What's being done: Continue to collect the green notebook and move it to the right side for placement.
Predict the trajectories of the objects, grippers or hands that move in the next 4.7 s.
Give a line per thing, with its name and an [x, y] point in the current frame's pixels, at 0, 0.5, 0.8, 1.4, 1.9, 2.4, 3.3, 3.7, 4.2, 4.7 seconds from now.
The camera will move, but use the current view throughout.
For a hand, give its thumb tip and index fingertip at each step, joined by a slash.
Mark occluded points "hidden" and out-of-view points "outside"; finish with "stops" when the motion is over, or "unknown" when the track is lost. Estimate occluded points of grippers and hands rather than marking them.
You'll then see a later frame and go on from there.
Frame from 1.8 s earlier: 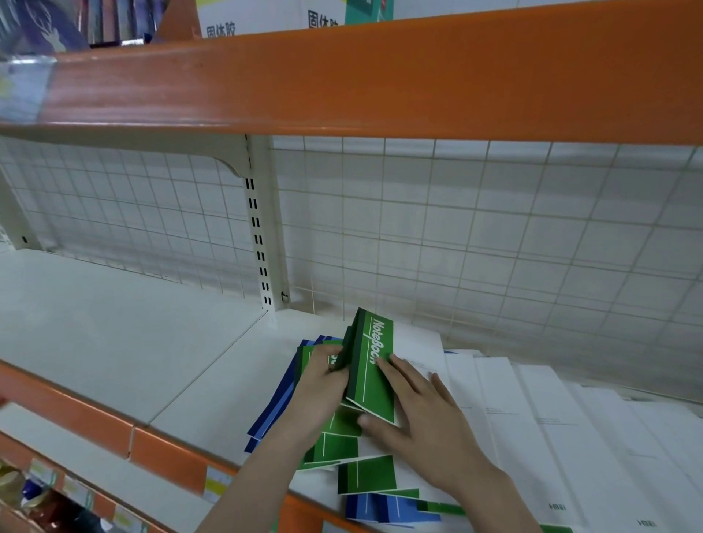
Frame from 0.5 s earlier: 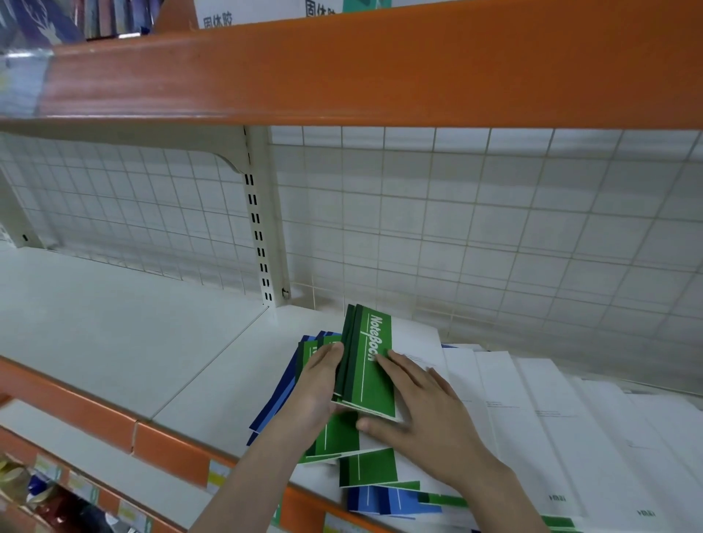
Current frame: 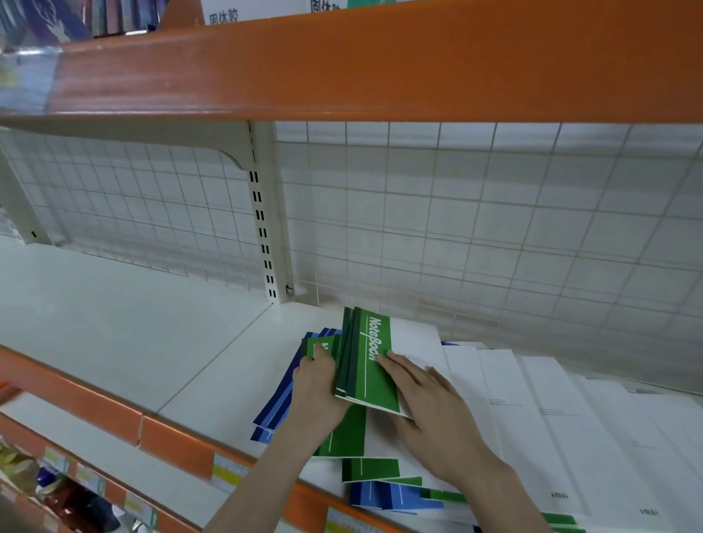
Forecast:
bunch of green and white notebooks: [393, 368] [390, 373] [420, 360] [471, 346] [531, 373] outside hidden hidden hidden hidden
left hand: [358, 380]/[337, 363] [362, 349]/[356, 357] [382, 354]/[380, 323] [462, 351]/[441, 334] [486, 328]/[486, 344] outside unknown
right hand: [389, 400]/[375, 347] [371, 419]/[368, 356] [440, 354]/[465, 322] [492, 339]/[473, 332] [552, 355]/[531, 356] outside unknown

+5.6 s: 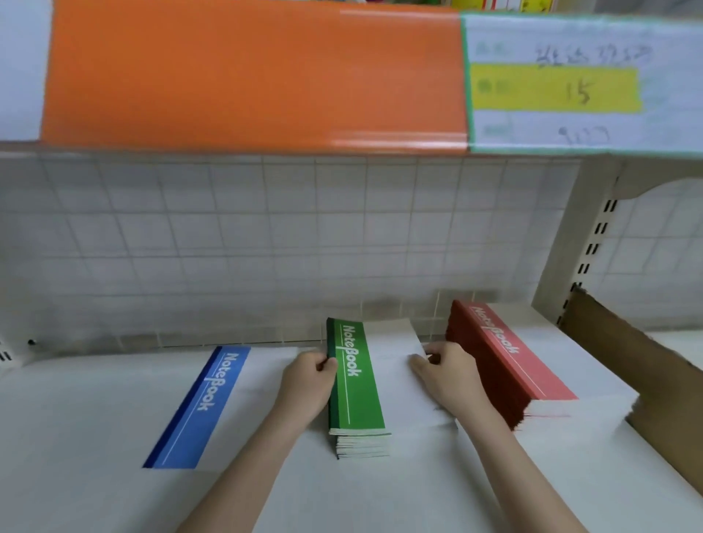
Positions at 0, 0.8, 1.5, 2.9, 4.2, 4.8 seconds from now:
left hand: [331, 355]/[332, 375] [336, 357]/[332, 384] [336, 357]/[331, 400] [209, 393]/[214, 386] outside outside
right hand: [414, 354]/[417, 371] [422, 355]/[427, 368] [422, 354]/[427, 382] [252, 386]/[264, 347] outside outside

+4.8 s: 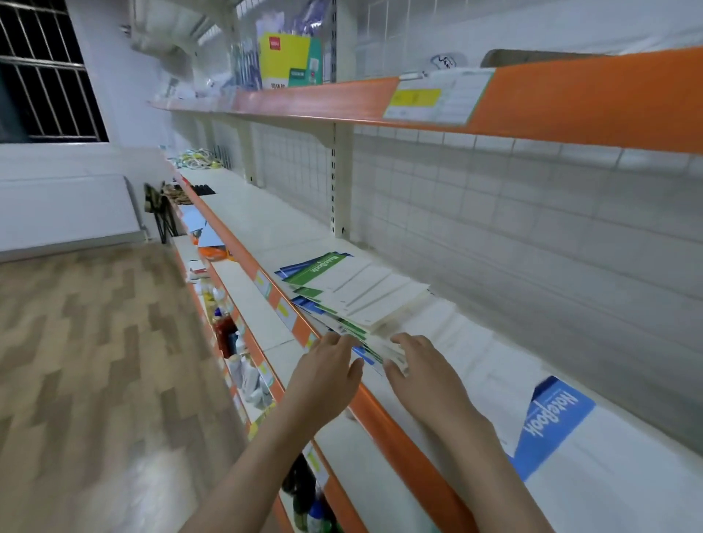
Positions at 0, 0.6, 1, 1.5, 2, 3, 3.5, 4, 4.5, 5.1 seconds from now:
bunch of green and white notebooks: [332, 271] [332, 271] [335, 277] [342, 274] [372, 282] [385, 283] [381, 286] [380, 286] [403, 294] [396, 300]
left hand: [361, 350]/[359, 329] [334, 278]/[340, 273] [329, 273]/[312, 268] [332, 265]/[324, 251] [340, 267]/[336, 264] [354, 264]/[363, 259] [352, 283]/[347, 279] [354, 278]/[354, 267] [373, 274]/[383, 273] [371, 267]/[377, 269]
right hand: [387, 354]/[389, 333] [364, 292]/[373, 277] [343, 275]/[356, 264] [336, 271]/[358, 265] [344, 280]/[355, 257] [358, 284]/[371, 257] [352, 284]/[366, 263] [351, 284]/[365, 262] [375, 300]/[386, 267] [361, 301]/[379, 271]

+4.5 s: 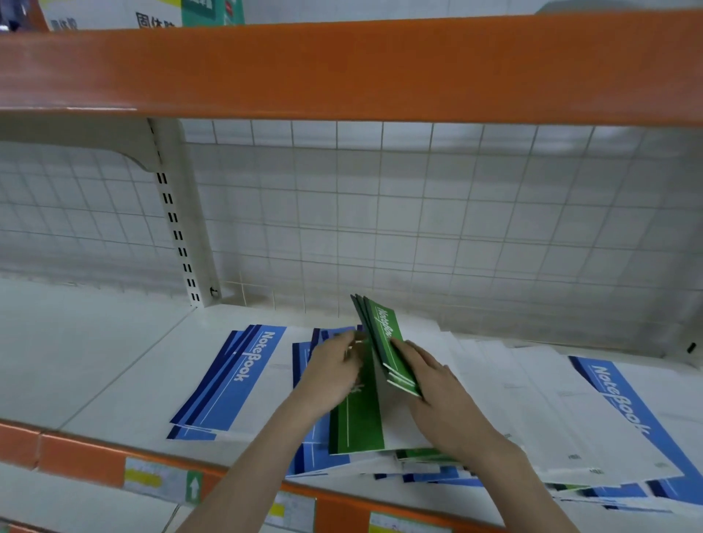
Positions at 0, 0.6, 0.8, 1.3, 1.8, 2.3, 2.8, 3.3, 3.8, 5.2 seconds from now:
bunch of green and white notebooks: [409, 352] [407, 364] [408, 369] [422, 295] [423, 318] [615, 395] outside hidden hidden outside
left hand: [364, 347]/[364, 337] [352, 339]/[354, 335] [374, 326]/[377, 339] [406, 302]/[397, 280] [418, 334]/[399, 316] [545, 329]/[558, 347] outside outside unknown
right hand: [408, 386]/[390, 331] [391, 401]/[383, 342] [361, 416]/[379, 347] [442, 311]/[439, 295] [445, 324]/[430, 328] [639, 376]/[629, 395] outside unknown

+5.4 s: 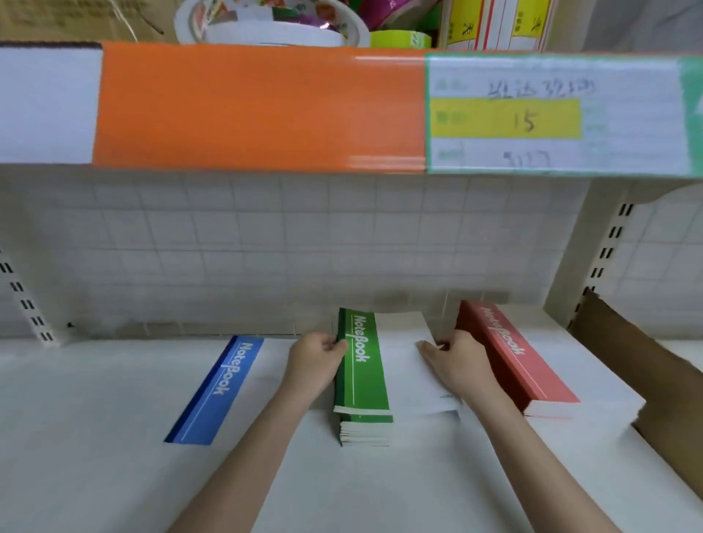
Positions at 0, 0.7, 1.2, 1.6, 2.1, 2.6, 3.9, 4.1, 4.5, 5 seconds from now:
bunch of green and white notebooks: [393, 362] [395, 365] [392, 365] [393, 366] [394, 367] [393, 366] [292, 370] hidden hidden hidden
left hand: [345, 340]/[350, 354] [348, 344]/[346, 363] [385, 420]/[365, 347] [377, 434]/[360, 340] [370, 454]/[346, 343] [376, 452]/[347, 339] outside outside outside outside
right hand: [420, 339]/[431, 352] [419, 343]/[439, 364] [401, 428]/[426, 330] [399, 438]/[428, 332] [408, 442]/[437, 333] [408, 435]/[433, 331] [10, 466]/[11, 435] outside outside outside

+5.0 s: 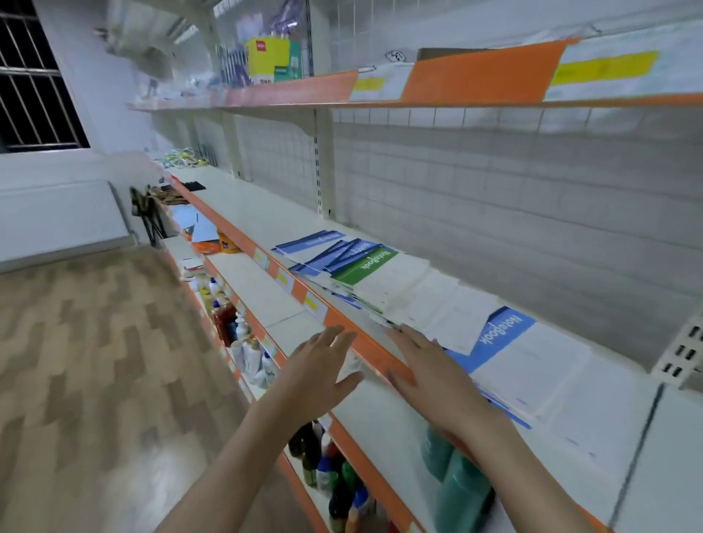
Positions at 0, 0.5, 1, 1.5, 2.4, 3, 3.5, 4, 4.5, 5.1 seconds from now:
bunch of green and white notebooks: [381, 274] [381, 274] [381, 274] [380, 271] [380, 264] [385, 268] [393, 267] [386, 269] [396, 269] [393, 269]
left hand: [364, 368]/[359, 322] [362, 291]/[360, 258] [371, 274]/[371, 250] [376, 276]/[363, 258] [372, 253]/[371, 249] [371, 275]/[367, 263] [374, 250]/[376, 255] [377, 259]/[381, 252] [379, 268]/[378, 263] [385, 258]/[390, 249]
right hand: [384, 361]/[383, 319] [376, 297]/[384, 269] [375, 275]/[395, 257] [366, 271]/[387, 262] [342, 276]/[380, 254] [370, 275]/[378, 250] [378, 274]/[391, 249] [352, 264]/[384, 251] [376, 274]/[389, 250] [387, 261]/[413, 254]

